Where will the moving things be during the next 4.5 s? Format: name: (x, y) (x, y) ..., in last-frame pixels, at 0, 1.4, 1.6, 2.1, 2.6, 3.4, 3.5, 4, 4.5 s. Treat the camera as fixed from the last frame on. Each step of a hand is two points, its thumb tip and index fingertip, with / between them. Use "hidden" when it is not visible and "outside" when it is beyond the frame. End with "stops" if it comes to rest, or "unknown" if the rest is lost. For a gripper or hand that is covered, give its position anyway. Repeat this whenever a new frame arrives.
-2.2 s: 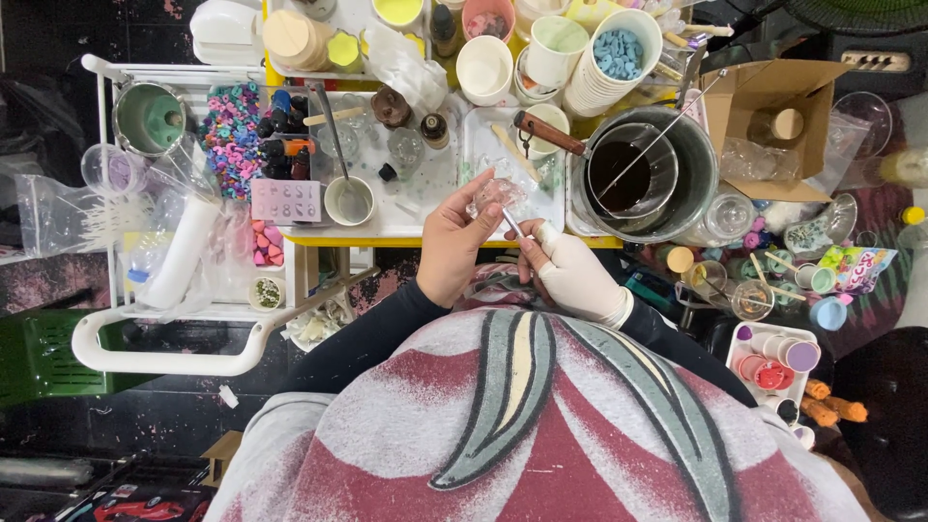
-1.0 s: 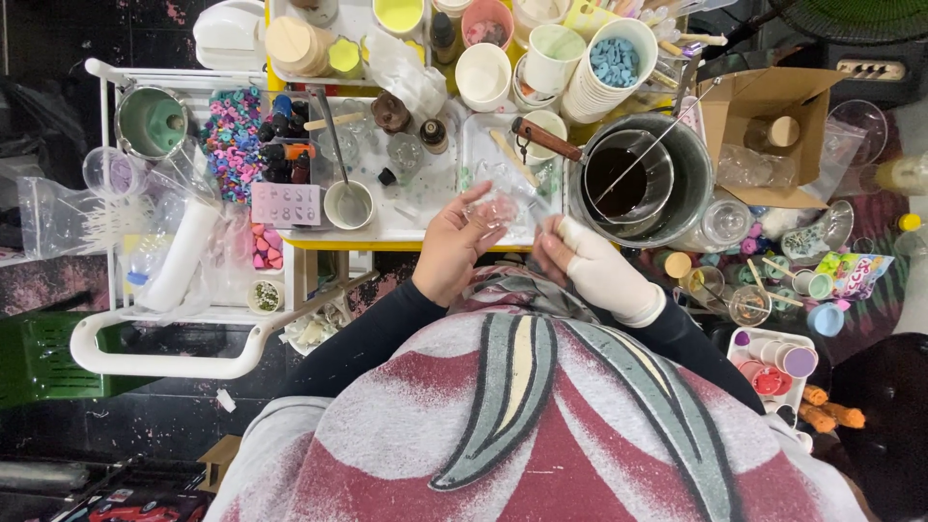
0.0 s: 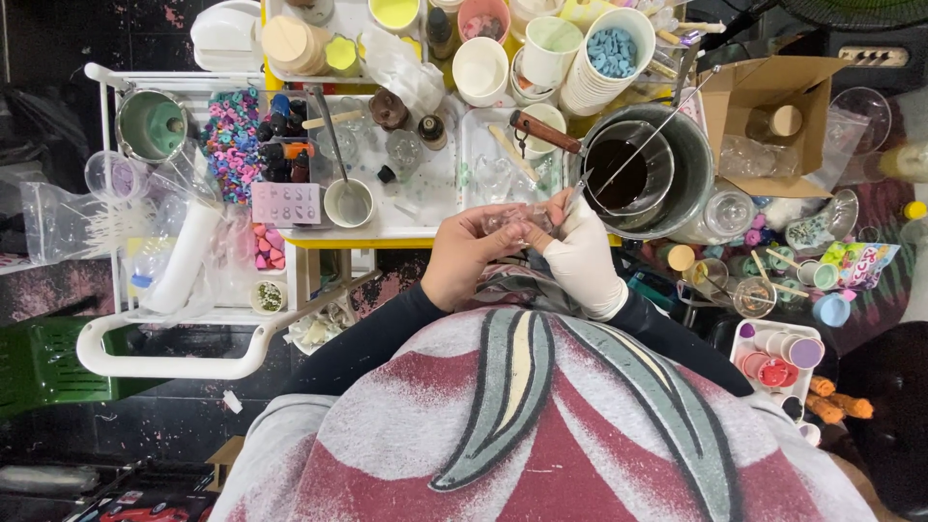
metal craft knife: (576, 194) (630, 209) (634, 211) (610, 209) (572, 207) (527, 219) (524, 218) (516, 220) (514, 219)
clear gel wax chunk: (519, 222) (583, 221) (588, 221) (569, 226) (526, 225) (495, 185) (494, 185) (492, 191) (492, 194)
left hand: (513, 227)/(521, 209) (512, 158)/(507, 128) (508, 196)/(503, 165) (516, 181)/(498, 163) (514, 226)/(535, 205) (491, 201)/(489, 160) (492, 201)/(489, 160) (492, 206)/(488, 167) (491, 212)/(488, 171)
right hand: (523, 224)/(556, 221) (568, 238)/(609, 227) (572, 239)/(612, 230) (561, 240)/(593, 230) (530, 244)/(566, 223) (532, 237)/(528, 239) (533, 236)/(525, 244) (520, 238)/(518, 237) (517, 237)/(518, 240)

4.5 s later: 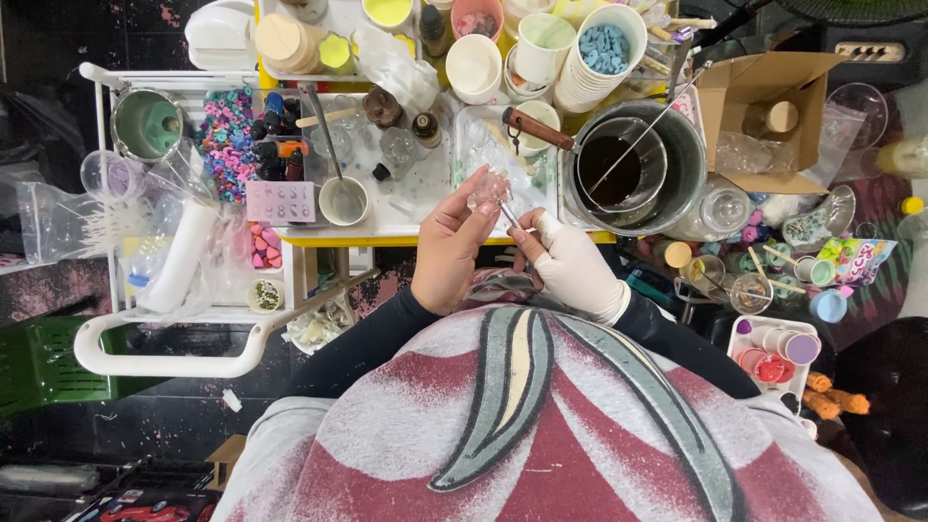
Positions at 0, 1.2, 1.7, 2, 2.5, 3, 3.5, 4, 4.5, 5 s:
metal craft knife: (510, 216) (558, 201) (569, 194) (574, 191) (587, 197) (538, 208) (547, 207) (512, 225) stops
clear gel wax chunk: (489, 191) (508, 211) (514, 211) (516, 211) (481, 224) (458, 213) (475, 211) (494, 195) stops
left hand: (488, 210)/(485, 168) (492, 214)/(487, 177) (509, 224)/(520, 196) (506, 222)/(517, 204) (478, 230)/(490, 218) (456, 223)/(461, 202) (466, 213)/(479, 199) (483, 200)/(492, 175) (489, 204)/(498, 179) (488, 206)/(493, 177)
right hand: (513, 234)/(515, 238) (515, 229)/(538, 200) (520, 216)/(551, 215) (527, 208)/(552, 213) (543, 209)/(569, 220) (517, 215)/(520, 196) (520, 224)/(542, 228) (513, 241)/(513, 250) (516, 236)/(518, 245) (518, 235)/(514, 245)

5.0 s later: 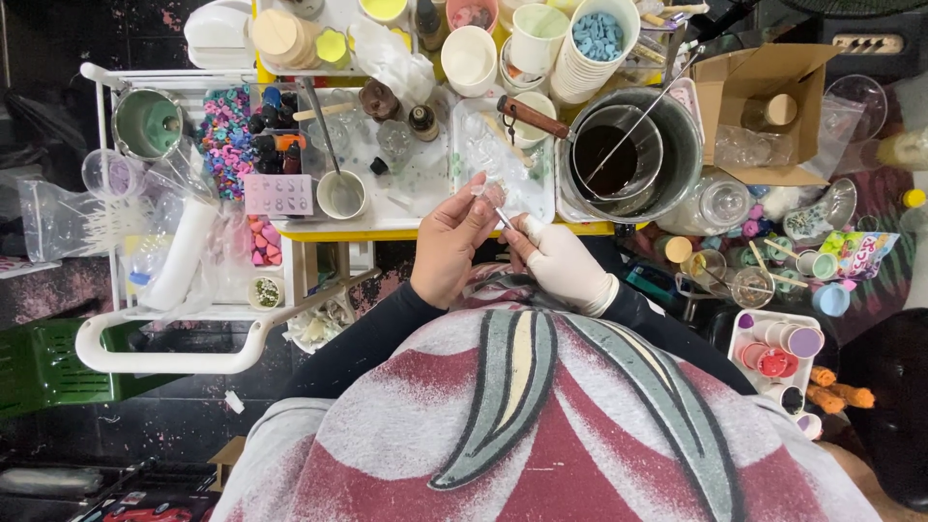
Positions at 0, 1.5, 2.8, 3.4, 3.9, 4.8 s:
metal craft knife: (505, 219) (577, 176) (566, 211) (621, 206) (594, 205) (536, 217)
clear gel wax chunk: (489, 194) (506, 205) hidden hidden hidden hidden
small clear gel wax chunk: hidden hidden hidden hidden (473, 121) (482, 176)
left hand: (478, 204)/(483, 176) (492, 217)/(480, 175) (476, 176)/(485, 149) (478, 130)/(478, 115) (479, 146)/(482, 138) (472, 174)/(484, 168)
right hand: (508, 233)/(504, 243) (517, 203)/(554, 196) (539, 217)/(553, 225) (577, 227)/(595, 235) (559, 229)/(574, 233) (525, 232)/(533, 240)

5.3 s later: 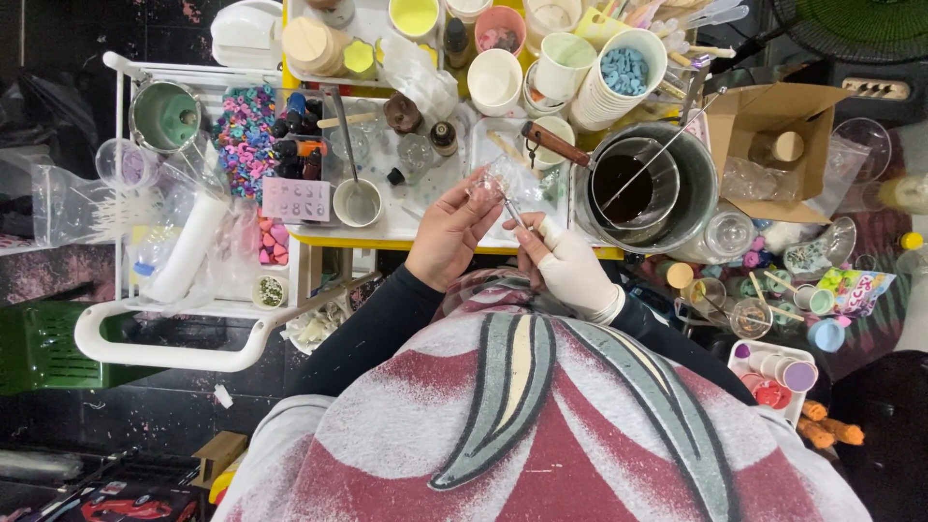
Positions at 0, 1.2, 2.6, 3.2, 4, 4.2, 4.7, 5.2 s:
metal craft knife: (513, 212) (505, 215) (552, 212) (560, 206) (619, 197) (611, 204) (587, 213) (586, 216)
small clear gel wax chunk: (486, 188) (492, 192) (518, 220) (520, 222) (534, 220) (542, 227) (530, 235) (523, 236)
left hand: (478, 194)/(486, 171) (488, 204)/(489, 181) (505, 222)/(500, 186) (514, 229)/(517, 206) (487, 221)/(502, 209) (484, 220)/(509, 218) (518, 236)/(529, 239) (510, 237)/(512, 229)
right hand: (522, 233)/(507, 230) (511, 231)/(505, 236) (507, 233)/(543, 222) (523, 217)/(545, 222) (557, 222)/(592, 215) (549, 234)/(588, 224) (528, 259)/(568, 236) (545, 242)/(568, 242)

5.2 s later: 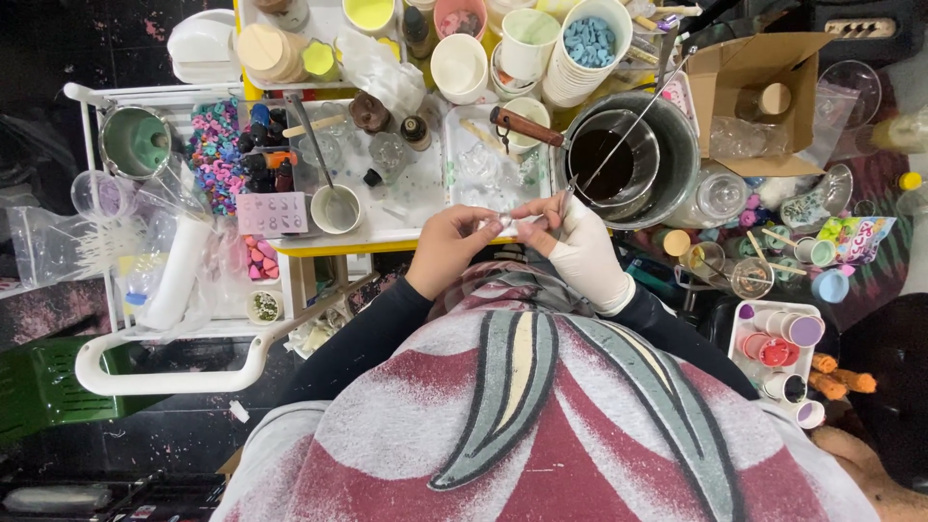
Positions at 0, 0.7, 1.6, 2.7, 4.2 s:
metal craft knife: (567, 197) (558, 219) (546, 227) (561, 223) (505, 210)
large clear gel wax chunk: hidden hidden (492, 188) (491, 161) (464, 183)
left hand: (495, 226)/(496, 218) (453, 200)/(460, 183) (479, 225)/(472, 202) (503, 189)/(484, 153) (464, 184)/(469, 154)
right hand: (528, 227)/(552, 226) (533, 235)/(544, 240) (524, 247)/(537, 252) (540, 250)/(554, 255) (521, 235)/(517, 221)

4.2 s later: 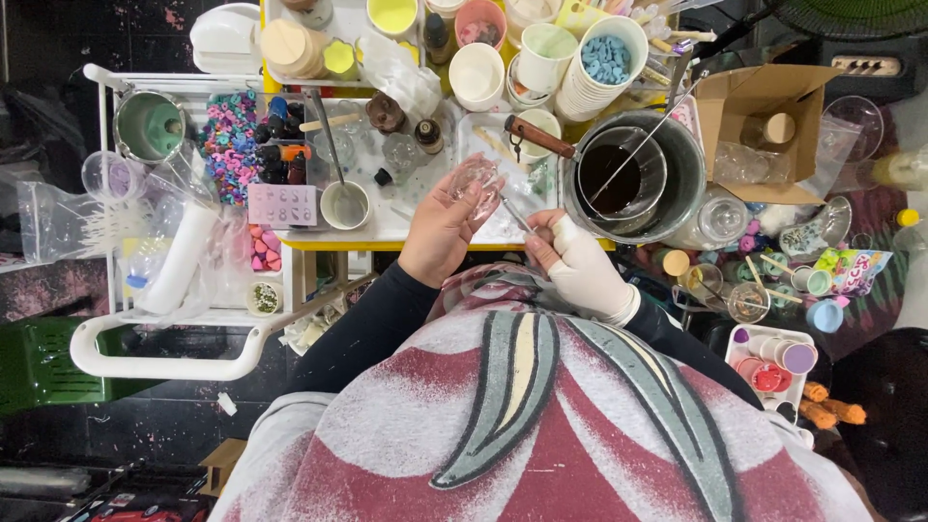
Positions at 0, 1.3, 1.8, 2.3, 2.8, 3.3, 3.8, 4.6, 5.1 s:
metal craft knife: (516, 216) (508, 207) (507, 206) (507, 208) (511, 221) (564, 179) (569, 196) (599, 182) (637, 177)
large clear gel wax chunk: (477, 187) (482, 181) (484, 181) (484, 186) (484, 198) (497, 215) (514, 228) (528, 226) (546, 228)
left hand: (478, 188)/(483, 160) (481, 198)/(476, 154) (480, 200)/(467, 155) (475, 208)/(443, 160) (473, 205)/(456, 168) (497, 217)/(500, 186) (509, 235)/(497, 175) (533, 233)/(539, 212) (520, 235)/(532, 221)
right hand: (530, 241)/(527, 228) (518, 228)/(519, 215) (516, 227)/(518, 218) (515, 227)/(515, 219) (525, 240)/(522, 236) (540, 211)/(545, 201) (523, 228)/(555, 218) (545, 225)/(575, 219) (577, 224)/(612, 213)

